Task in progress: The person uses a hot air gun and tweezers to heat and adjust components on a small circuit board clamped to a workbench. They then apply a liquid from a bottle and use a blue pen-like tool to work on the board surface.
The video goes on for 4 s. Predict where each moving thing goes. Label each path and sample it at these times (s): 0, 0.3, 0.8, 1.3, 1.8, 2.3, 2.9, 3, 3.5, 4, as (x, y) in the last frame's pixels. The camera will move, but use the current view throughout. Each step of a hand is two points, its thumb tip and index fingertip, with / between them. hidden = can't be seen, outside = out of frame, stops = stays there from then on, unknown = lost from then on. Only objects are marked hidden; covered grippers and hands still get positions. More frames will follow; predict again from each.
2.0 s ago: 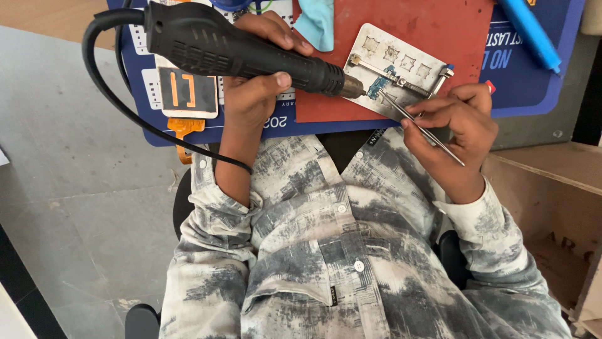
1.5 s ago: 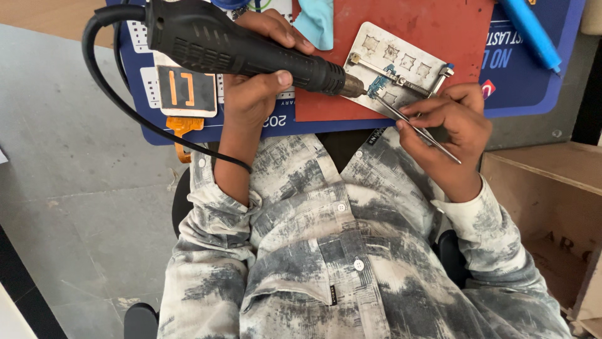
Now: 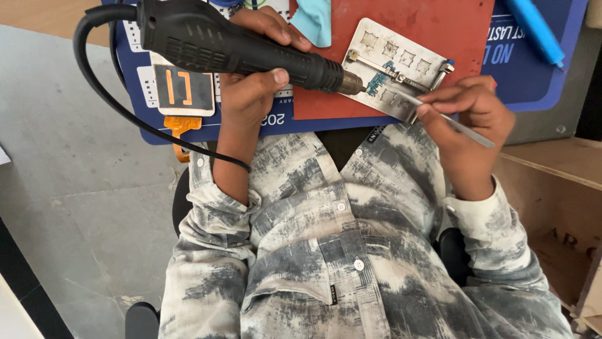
metal tweezers: (442, 117) (452, 104) (446, 107) (445, 107) (421, 131) (411, 129) stops
right hand: (422, 104)/(440, 115) (439, 91)/(453, 106) (432, 94)/(447, 111) (431, 94)/(445, 108) (403, 120)/(420, 125) (396, 120)/(410, 126) stops

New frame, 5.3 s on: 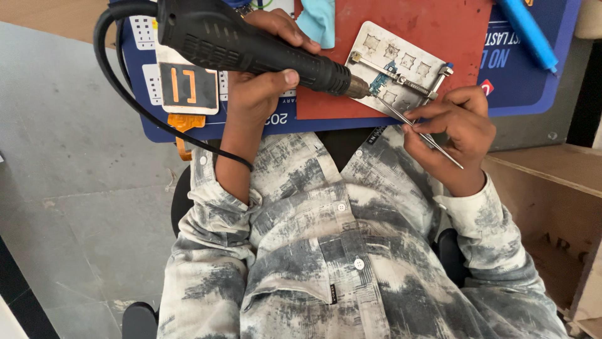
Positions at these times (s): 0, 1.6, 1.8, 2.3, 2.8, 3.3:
black hot air gun: (248, 46) hidden hidden hidden outside outside
metal tweezers: (420, 132) (458, 142) (459, 141) (459, 137) (461, 134) (473, 140)
right hand: (404, 124)/(421, 132) (440, 129)/(457, 135) (439, 128)/(455, 132) (440, 126)/(456, 131) (442, 122)/(458, 126) (457, 126)/(475, 133)

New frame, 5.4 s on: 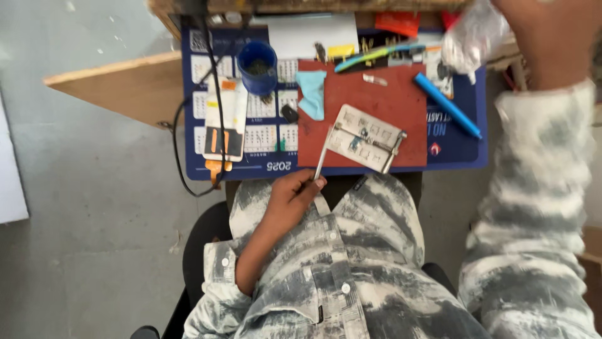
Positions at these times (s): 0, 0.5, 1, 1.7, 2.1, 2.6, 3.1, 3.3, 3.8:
metal tweezers: (322, 160) (325, 165) (323, 164) (318, 160) (318, 161) (316, 163) (321, 158) (321, 155) (339, 141)
clear plastic spray bottle: hidden (389, 185) (390, 194) (388, 192) (387, 192) (386, 194) (386, 188) (413, 180) (454, 74)
left hand: (320, 180)/(321, 182) (317, 177)/(319, 179) (315, 175)/(318, 178) (310, 172)/(314, 176) (310, 173)/(313, 178) (310, 173)/(312, 177) (312, 172)/(314, 174) (312, 169)/(315, 172) (328, 153)/(325, 162)

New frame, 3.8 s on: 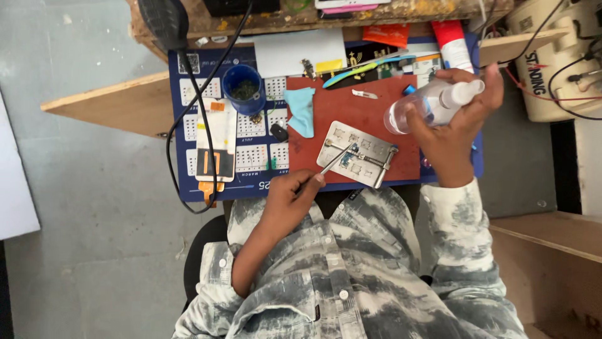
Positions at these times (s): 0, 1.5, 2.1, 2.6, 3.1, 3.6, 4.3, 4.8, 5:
metal tweezers: (329, 166) (337, 182) (334, 181) (308, 179) (308, 177) (335, 194) (355, 199) (405, 203) (402, 196)
clear plastic spray bottle: (431, 105) (400, 228) (405, 230) (441, 103) (419, 94) stops
left hand: (319, 178)/(317, 186) (314, 188)/(321, 200) (313, 187)/(320, 199) (303, 188)/(313, 191) (299, 186)/(307, 197) (321, 203)/(326, 215) (340, 211)/(341, 213) (334, 208)/(336, 202) (320, 187)/(321, 184)
right hand: (407, 101)/(486, 67) (395, 234)/(383, 169) (399, 237)/(385, 170) (419, 107)/(502, 65) (419, 120)/(473, 105) (419, 166)/(419, 167) (351, 215)/(343, 202) (382, 185)/(383, 175) (377, 177)/(380, 168)

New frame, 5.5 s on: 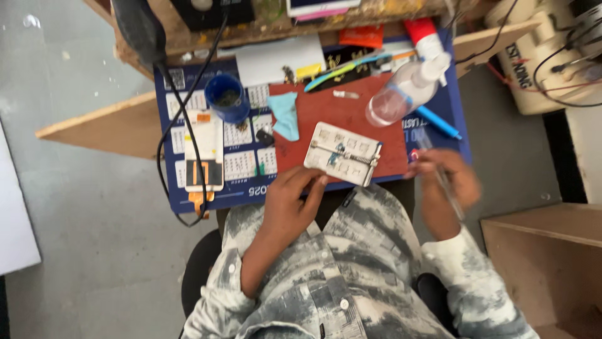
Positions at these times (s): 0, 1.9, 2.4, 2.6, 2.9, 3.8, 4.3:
metal tweezers: (442, 179) hidden outside (593, 244) (528, 242) (418, 230) hidden
clear plastic spray bottle: (404, 91) outside hidden hidden hidden hidden hidden
blue soldering iron: hidden hidden (564, 164) (535, 162) (479, 173) (401, 169) (406, 201)
left hand: (323, 178)/(321, 175) outside unknown
right hand: (430, 161)/(429, 157) outside (585, 221)/(597, 223) (554, 218)/(568, 222) (499, 216)/(506, 225) (395, 230)/(402, 222) (401, 215)/(404, 208)

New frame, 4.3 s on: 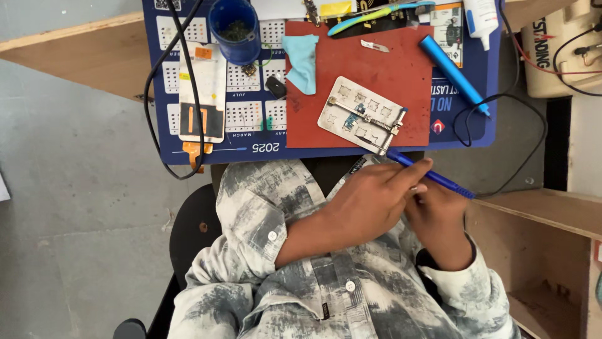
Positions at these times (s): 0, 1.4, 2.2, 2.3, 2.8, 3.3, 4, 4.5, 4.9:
metal tweezers: hidden (298, 131) (300, 133) (299, 133) (300, 134) (299, 136) (367, 234) (376, 237) (372, 242)
blue soldering iron: (419, 169) (399, 165) (390, 167) (388, 167) (387, 169) (390, 168) (364, 172) (360, 174) (364, 181)
left hand: (415, 191)/(430, 160) (303, 135)/(301, 126) (307, 137)/(305, 129) (306, 137)/(304, 129) (307, 138)/(304, 128) (308, 139)/(305, 131) (359, 219)/(366, 209) (370, 213)/(373, 208) (368, 218)/(381, 211)
right hand: (407, 184)/(412, 177) (383, 154)/(391, 152) (374, 158)/(383, 158) (374, 159)/(382, 159) (372, 161)/(379, 160) (374, 159)/(385, 157) (357, 172)/(356, 153) (368, 192)/(352, 158) (355, 181)/(359, 168)

